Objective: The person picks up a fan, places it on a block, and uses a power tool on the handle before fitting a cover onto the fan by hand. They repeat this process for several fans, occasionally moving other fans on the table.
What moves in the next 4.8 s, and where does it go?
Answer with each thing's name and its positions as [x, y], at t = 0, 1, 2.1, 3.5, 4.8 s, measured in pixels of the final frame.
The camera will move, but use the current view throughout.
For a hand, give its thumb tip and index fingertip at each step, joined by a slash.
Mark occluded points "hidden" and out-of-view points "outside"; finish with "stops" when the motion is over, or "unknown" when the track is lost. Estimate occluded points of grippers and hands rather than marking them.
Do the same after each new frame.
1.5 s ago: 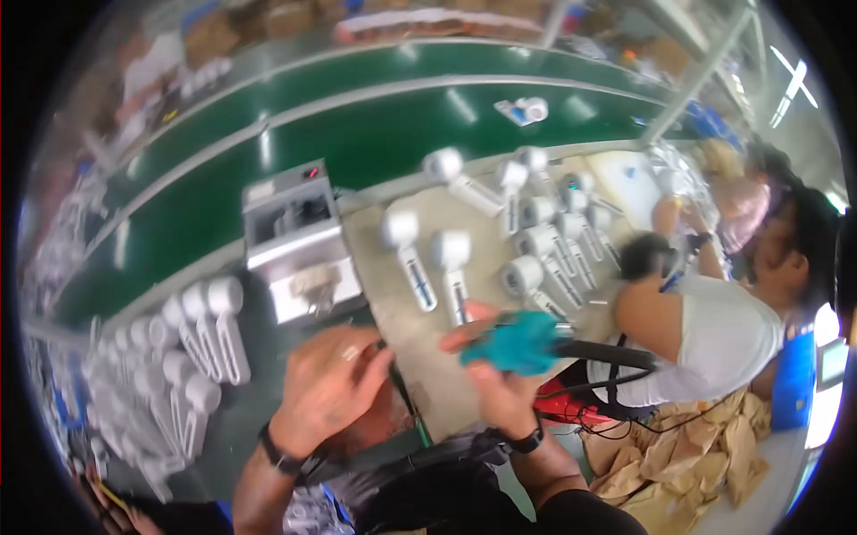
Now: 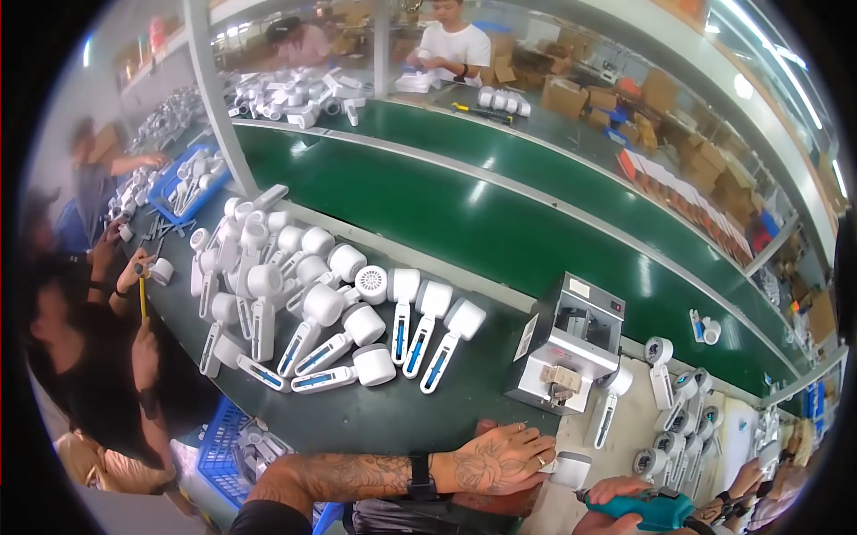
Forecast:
teal electric screwdriver: [645, 508] [672, 445] [656, 451] [651, 382] [603, 462]
left hand: [541, 472]/[547, 452] [542, 472]/[552, 443] [538, 474]/[552, 446] [531, 461]/[545, 442] [525, 460]/[549, 440]
right hand: [627, 503]/[620, 478] [669, 440]/[639, 411] [645, 451]/[625, 418] [630, 378]/[610, 363] [562, 457]/[565, 449]

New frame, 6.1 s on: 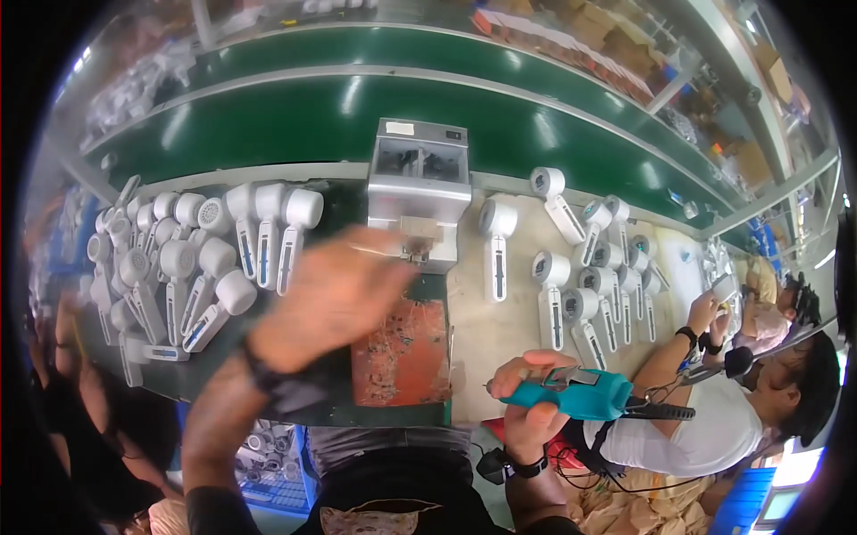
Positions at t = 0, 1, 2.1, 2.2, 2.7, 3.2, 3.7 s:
teal electric screwdriver: [569, 393] [542, 351] [497, 270] stops
white handheld fan: [497, 243] [434, 334] [403, 369] [407, 374] [396, 365] stops
white fan handle cover: hidden hidden [426, 400] [435, 408] [422, 423] [463, 415] [442, 403]
left hand: [379, 273]/[379, 253] [426, 345]/[425, 317] [405, 394]/[429, 380] [402, 380]/[431, 367] [395, 371]/[435, 359] [403, 379]/[434, 362] [404, 385]/[430, 365]
right hand: [547, 418]/[532, 354] [515, 369]/[499, 324] [417, 415]/[422, 369] [423, 416]/[430, 375] [415, 428]/[426, 386] [450, 422]/[456, 390] [427, 412]/[449, 374]

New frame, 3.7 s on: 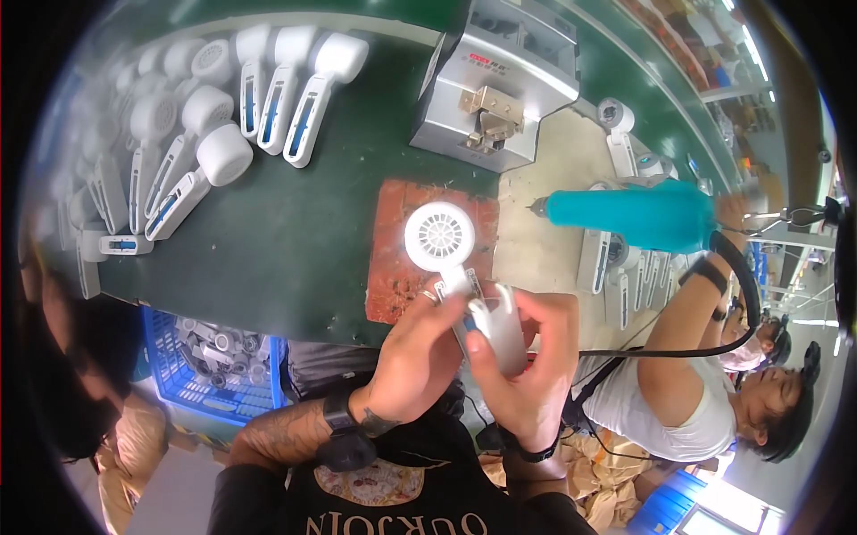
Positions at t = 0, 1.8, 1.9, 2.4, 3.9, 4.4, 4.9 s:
teal electric screwdriver: [632, 215] [632, 215] [632, 215] [632, 215] [644, 260] stops
white handheld fan: [453, 272] [432, 265] [431, 257] [365, 218] [486, 240] [491, 244] [497, 251]
white fan handle cover: [499, 330] [420, 319] [418, 312] [336, 255] hidden hidden hidden
left hand: [455, 299]/[485, 279] [384, 284]/[416, 238] [377, 280]/[414, 234] [364, 254]/[362, 226] [478, 262]/[493, 226] [483, 264]/[474, 238] [481, 266]/[477, 239]
right hand: [477, 338]/[517, 296] [424, 354]/[432, 339] [425, 351]/[435, 341] [505, 283]/[575, 223] [672, 285]/[590, 198] [667, 280]/[583, 176] [663, 282]/[580, 182]

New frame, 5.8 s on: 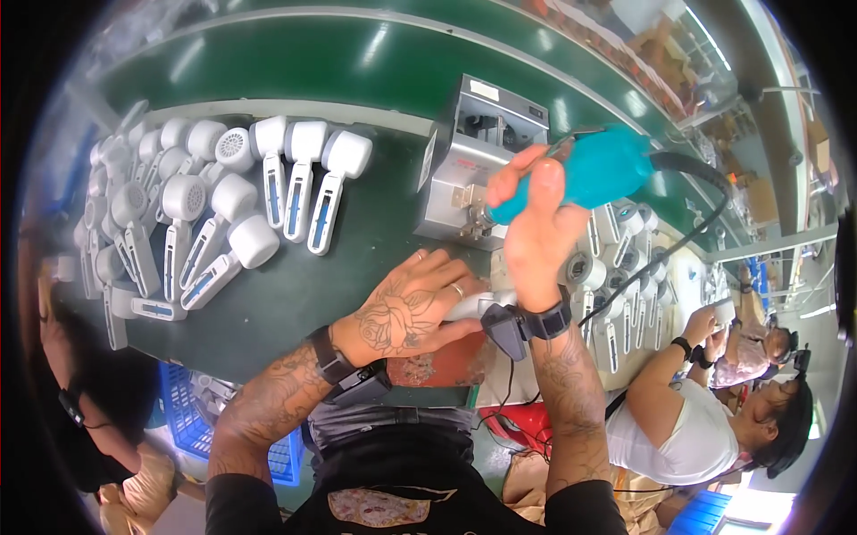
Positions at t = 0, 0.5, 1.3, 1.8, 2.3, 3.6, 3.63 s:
teal electric screwdriver: [578, 174] [610, 268] [592, 271] [564, 180] [579, 173] [604, 279] [607, 277]
right hand: [549, 161]/[520, 161] [600, 272]/[552, 235] [578, 256]/[548, 251] [534, 169]/[510, 171] [546, 162]/[523, 161] [575, 284]/[541, 281] [568, 282]/[538, 278]

